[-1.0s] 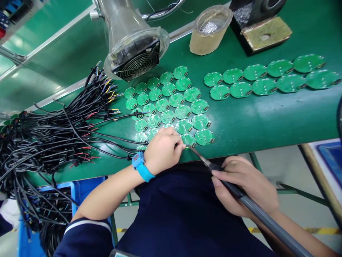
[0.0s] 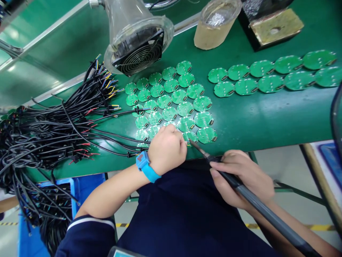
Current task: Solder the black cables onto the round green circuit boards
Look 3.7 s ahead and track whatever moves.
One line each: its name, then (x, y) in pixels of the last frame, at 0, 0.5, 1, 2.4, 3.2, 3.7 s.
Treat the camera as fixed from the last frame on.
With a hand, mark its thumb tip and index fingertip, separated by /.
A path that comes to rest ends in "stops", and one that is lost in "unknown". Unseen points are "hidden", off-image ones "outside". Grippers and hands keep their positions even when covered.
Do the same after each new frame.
soldering iron: (242, 189) (246, 187) (266, 184) (276, 193) (268, 191) (277, 183)
black cable with yellow and blue leads: (107, 118) (107, 118) (107, 118) (138, 135) stops
left hand: (183, 140)/(182, 146) (183, 141)/(180, 146) (175, 130)/(170, 132) (204, 138)/(200, 142) (202, 138)/(198, 143) (201, 137)/(198, 143)
right hand: (212, 168)/(210, 166) (217, 167)/(216, 167) (230, 163)/(233, 163) (239, 171)/(241, 171) (233, 167)/(236, 168) (240, 163)/(242, 162)

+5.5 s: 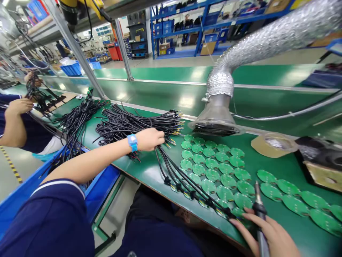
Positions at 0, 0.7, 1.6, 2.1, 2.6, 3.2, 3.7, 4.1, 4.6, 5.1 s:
soldering iron: (261, 230) (263, 236) hidden hidden (257, 234) (263, 240) (264, 241) (238, 219) (233, 218) (232, 220)
black cable with yellow and blue leads: (182, 176) (171, 201) (174, 220) (174, 220) (174, 220) (174, 220) (174, 220) hidden hidden hidden
black cable with yellow and blue leads: (192, 184) (178, 214) (197, 232) (197, 232) (197, 232) (197, 232) (197, 232) hidden hidden hidden
bunch of black cables with yellow and blue leads: (163, 163) (147, 211) (145, 209) stops
bunch of coiled black cables with red leads: (115, 131) (115, 131) (115, 131) (125, 138) (122, 115) (150, 145) (153, 149) stops
left hand: (155, 144)/(157, 145) (159, 237)/(161, 214) (151, 173)/(160, 168) (119, 137)/(125, 133) (124, 114)/(125, 108) (173, 161)/(176, 161) (177, 169)/(180, 170) (181, 183)/(178, 185) stops

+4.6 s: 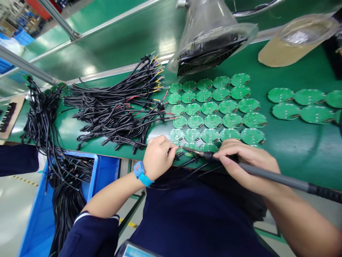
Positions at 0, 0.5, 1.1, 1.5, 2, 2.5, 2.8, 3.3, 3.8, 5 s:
soldering iron: (243, 166) (242, 169) (242, 165) (240, 165) (273, 164) (290, 160) (281, 160) (272, 161) (283, 161) (275, 162)
coiled black cable with red lead: hidden hidden hidden (134, 128) (129, 128) (133, 136) stops
left hand: (177, 147)/(175, 150) (177, 147)/(174, 151) (177, 147)/(175, 151) (174, 145)/(173, 150) (175, 126)/(173, 128) (193, 152)/(192, 151) (195, 148)/(193, 148) (194, 147)/(193, 149) (194, 148)/(193, 149) (196, 149)/(194, 149)
right hand: (219, 155)/(216, 159) (219, 158)/(216, 160) (219, 154)/(216, 156) (219, 156)/(215, 157) (237, 156)/(246, 150) (251, 155)/(253, 154) (245, 154)/(247, 154) (239, 155)/(240, 154) (246, 154)/(249, 152) (240, 156)/(242, 154)

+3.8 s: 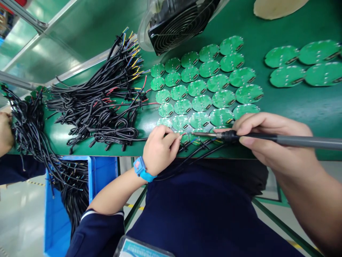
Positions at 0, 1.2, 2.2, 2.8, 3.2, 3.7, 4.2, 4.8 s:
soldering iron: (275, 140) (267, 142) (262, 148) (293, 142) (287, 133) (327, 136) (320, 137) (312, 138)
coiled black cable with red lead: hidden hidden hidden (108, 121) (108, 121) (106, 123) (120, 124) (120, 124)
left hand: (181, 137)/(180, 138) (184, 139)/(183, 137) (184, 137)/(182, 138) (183, 139)/(182, 137) (162, 117)/(162, 110) (161, 127)/(163, 124) (202, 134)/(199, 142) (200, 134)/(197, 142)
right hand: (235, 137)/(238, 135) (229, 140)/(231, 137) (227, 145)/(229, 143) (258, 139)/(265, 135) (269, 136)/(276, 132) (273, 132)/(281, 128) (267, 135)/(268, 133) (264, 138)/(265, 136)

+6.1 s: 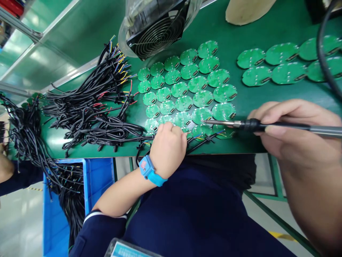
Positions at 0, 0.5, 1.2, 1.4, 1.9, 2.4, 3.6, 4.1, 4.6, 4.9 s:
soldering iron: (294, 128) (277, 135) (275, 133) (281, 130) (272, 134) (272, 134) (295, 136) (278, 131) (285, 138) (316, 145)
coiled black cable with red lead: (111, 128) (110, 128) (111, 129) (111, 129) (111, 129) (111, 129) (111, 129) (105, 136) stops
coiled black cable with red lead: hidden hidden hidden hidden hidden hidden (107, 120) (107, 120) (101, 121) (99, 125)
left hand: (185, 133)/(182, 139) (186, 133)/(181, 138) (187, 133)/(183, 138) (187, 133)/(182, 138) (187, 133)/(183, 139) (187, 133)/(183, 140) (187, 134)/(183, 141) (153, 112)/(153, 111) (134, 94)/(133, 97) (150, 104)/(150, 107)
right hand: (265, 130)/(264, 125) (237, 136)/(239, 134) (239, 134)/(241, 130) (246, 132)/(246, 127) (234, 136)/(236, 132) (236, 136)/(237, 133) (245, 132)/(262, 119) (239, 130)/(253, 115) (242, 129)/(255, 117) (260, 133)/(275, 124)

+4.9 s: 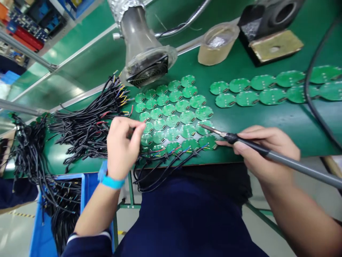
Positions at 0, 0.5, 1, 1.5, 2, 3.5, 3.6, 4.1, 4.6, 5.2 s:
soldering iron: (268, 153) (282, 153) (277, 154) (277, 154) (276, 152) (274, 142) (274, 142) (279, 145) (249, 140) (260, 145)
coiled black cable with red lead: (104, 139) (133, 148) (134, 149) (133, 149) (133, 148) (133, 149) (133, 149) (131, 148) (133, 155) (133, 155)
coiled black cable with red lead: hidden (106, 134) (106, 134) (106, 134) (106, 134) (106, 134) (106, 134) (106, 134) (102, 139) (99, 136)
left hand: (145, 123)/(145, 125) (193, 143)/(191, 147) (192, 143)/(191, 147) (193, 142)/(190, 146) (192, 142)/(190, 146) (196, 144)/(189, 149) (195, 144)/(190, 149) (196, 145)/(191, 151) (145, 118)/(140, 119) (135, 117)/(135, 118)
right hand: (232, 145)/(240, 138) (240, 148)/(246, 146) (237, 150)/(241, 146) (240, 150)/(244, 146) (237, 149)/(240, 145) (236, 144)/(237, 139) (236, 144)/(237, 140) (244, 141)/(250, 135) (224, 135)/(228, 129) (227, 136)/(234, 129)

